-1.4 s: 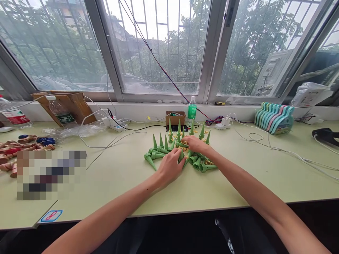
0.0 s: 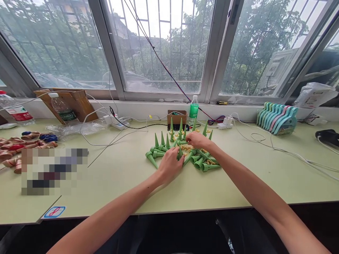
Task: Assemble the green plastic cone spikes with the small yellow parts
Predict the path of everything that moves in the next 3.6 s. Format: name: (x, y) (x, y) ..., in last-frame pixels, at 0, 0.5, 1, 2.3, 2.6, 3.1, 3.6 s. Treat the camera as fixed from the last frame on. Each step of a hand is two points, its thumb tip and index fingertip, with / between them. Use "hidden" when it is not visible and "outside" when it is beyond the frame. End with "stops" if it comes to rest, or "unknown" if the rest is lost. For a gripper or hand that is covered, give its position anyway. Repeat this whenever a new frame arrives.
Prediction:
green plastic cone: (180, 154) (181, 154) (180, 154) (181, 154) (180, 153) (177, 142) (186, 138)
green plastic cone: (210, 135) (210, 135) (210, 135) (210, 135) (213, 134) (218, 132) (215, 132)
left hand: (184, 155)/(183, 155) (185, 155)/(183, 155) (185, 155)/(184, 155) (185, 156)/(184, 154) (185, 154)/(183, 154) (183, 144)/(180, 145) (191, 138)/(188, 138)
right hand: (189, 144)/(188, 144) (191, 139)/(188, 140) (196, 144)/(189, 142) (195, 144)/(189, 145) (207, 130)/(204, 128) (215, 130)/(216, 128) (206, 137)/(206, 139)

